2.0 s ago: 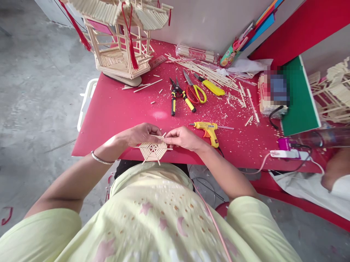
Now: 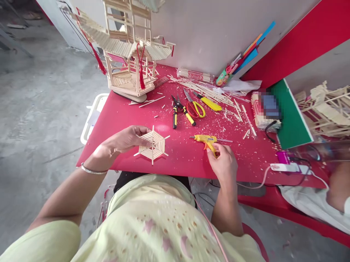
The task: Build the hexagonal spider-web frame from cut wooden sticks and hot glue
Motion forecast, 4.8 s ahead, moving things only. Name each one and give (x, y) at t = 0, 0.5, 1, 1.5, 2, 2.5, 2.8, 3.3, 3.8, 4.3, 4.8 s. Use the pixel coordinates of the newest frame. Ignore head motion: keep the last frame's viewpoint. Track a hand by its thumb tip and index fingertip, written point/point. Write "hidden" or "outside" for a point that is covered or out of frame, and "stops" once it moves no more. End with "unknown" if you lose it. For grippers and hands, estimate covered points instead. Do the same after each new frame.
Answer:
thin wooden stick: (152, 101) (152, 101) (152, 101) (153, 102) (157, 124) (155, 133) stops
left hand: (154, 145)/(155, 140) (161, 146)/(164, 138) (149, 115)/(148, 117) (145, 109)/(147, 113) (150, 123)/(153, 126) (148, 131)/(147, 134) stops
right hand: (211, 150)/(213, 144) (175, 155)/(173, 154) (173, 134)/(170, 135) (163, 102)/(164, 100) (165, 124)/(164, 124) (171, 142)/(169, 139) stops

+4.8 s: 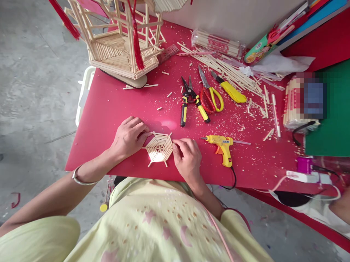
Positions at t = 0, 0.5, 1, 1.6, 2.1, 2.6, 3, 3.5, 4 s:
black and yellow snips: (191, 100) (191, 100) (191, 100) (191, 100) (191, 100) (192, 102) (204, 121) (180, 128) (178, 121)
thin wooden stick: (159, 133) (158, 134) (158, 134) (153, 127) (165, 99) (162, 94) (157, 88) (163, 84) (167, 89)
left hand: (149, 131)/(148, 134) (150, 132)/(147, 134) (151, 133)/(147, 134) (145, 126)/(143, 127) (159, 104)/(150, 109) (157, 99)/(150, 106) (156, 94)/(149, 103) (159, 93)/(152, 100) (162, 96)/(154, 102)
right hand: (175, 145)/(172, 141) (174, 145)/(172, 141) (175, 145)/(172, 142) (181, 145)/(178, 138) (180, 116)/(201, 103) (192, 113)/(200, 107) (225, 126)/(178, 126) (178, 151)/(181, 116) (179, 143)/(183, 106)

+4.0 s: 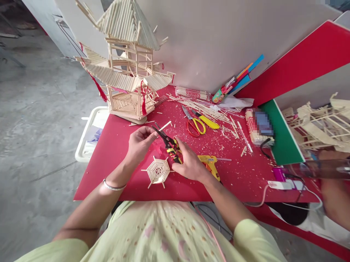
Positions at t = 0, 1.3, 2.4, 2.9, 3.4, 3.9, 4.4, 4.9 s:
black and yellow snips: (171, 146) (179, 144) (185, 154) (177, 131) stops
red and yellow scissors: (194, 123) (194, 123) (194, 123) (194, 123) (195, 116) (170, 145) stops
thin wooden stick: (163, 128) (169, 128) (158, 133) (160, 135) stops
left hand: (160, 132)/(155, 135) (165, 135)/(163, 143) (163, 132)/(160, 128) (163, 134)/(162, 134) (163, 134)/(161, 132) (166, 137)/(165, 134) stops
right hand: (174, 163)/(174, 136) (181, 156)/(177, 138) (184, 165)/(171, 158) (174, 132)/(183, 123) (194, 124)/(200, 113) (166, 151)/(172, 137) (164, 150)/(171, 136) (163, 151)/(169, 139)

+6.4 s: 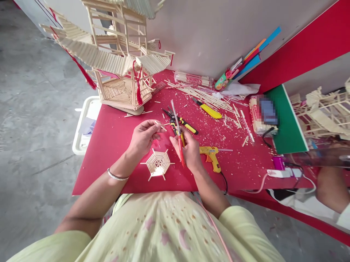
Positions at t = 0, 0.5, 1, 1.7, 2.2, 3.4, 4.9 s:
red and yellow scissors: (179, 135) (188, 128) (180, 126) (168, 137) (168, 137) (168, 138) (193, 119)
thin wooden stick: (161, 127) (168, 131) (166, 135) (161, 128) (160, 128) (159, 127) (159, 151)
left hand: (162, 125)/(159, 125) (168, 131)/(166, 130) (170, 136)/(167, 137) (163, 129)/(161, 125) (162, 127)/(160, 124) (162, 127)/(161, 123) (159, 148)/(161, 150)
right hand: (170, 137)/(175, 128) (174, 128)/(179, 119) (170, 129)/(172, 118) (162, 144)/(170, 132) (161, 142)/(166, 134) (161, 142)/(168, 134) (176, 164)/(172, 159)

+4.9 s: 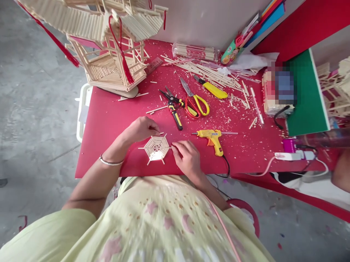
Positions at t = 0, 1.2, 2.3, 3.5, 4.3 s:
thin wooden stick: (157, 135) (156, 137) (158, 136) (157, 113) (156, 113)
left hand: (158, 133)/(159, 134) (157, 135)/(158, 136) (154, 135)/(156, 136) (161, 115)/(159, 116) (161, 114)/(158, 115)
right hand: (175, 148)/(171, 144) (175, 150)/(168, 145) (185, 147)/(182, 141) (182, 109)/(184, 103) (198, 101)/(200, 93)

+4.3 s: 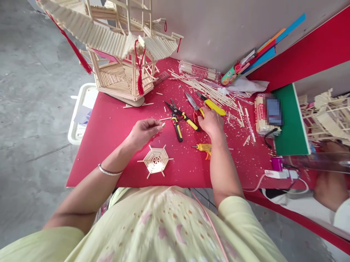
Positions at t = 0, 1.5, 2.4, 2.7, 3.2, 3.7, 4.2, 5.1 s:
red and yellow scissors: (197, 110) (168, 137) (203, 118) stops
yellow hot glue gun: (205, 148) (205, 148) (205, 148) (205, 148) (205, 148) (205, 148) (205, 148) (211, 152)
thin wooden stick: (162, 125) (157, 125) (161, 141) (159, 147) stops
left hand: (167, 128)/(163, 127) (162, 126)/(162, 127) (159, 140)/(160, 143) (157, 144)/(159, 148) (156, 146)/(159, 150) (155, 146)/(158, 150) stops
right hand: (200, 116)/(202, 108) (162, 143)/(171, 130) (189, 134)/(189, 126) (172, 161)/(169, 155) (172, 163)/(167, 156) (174, 163)/(167, 156) (174, 163)/(167, 157) (215, 162)/(217, 156)

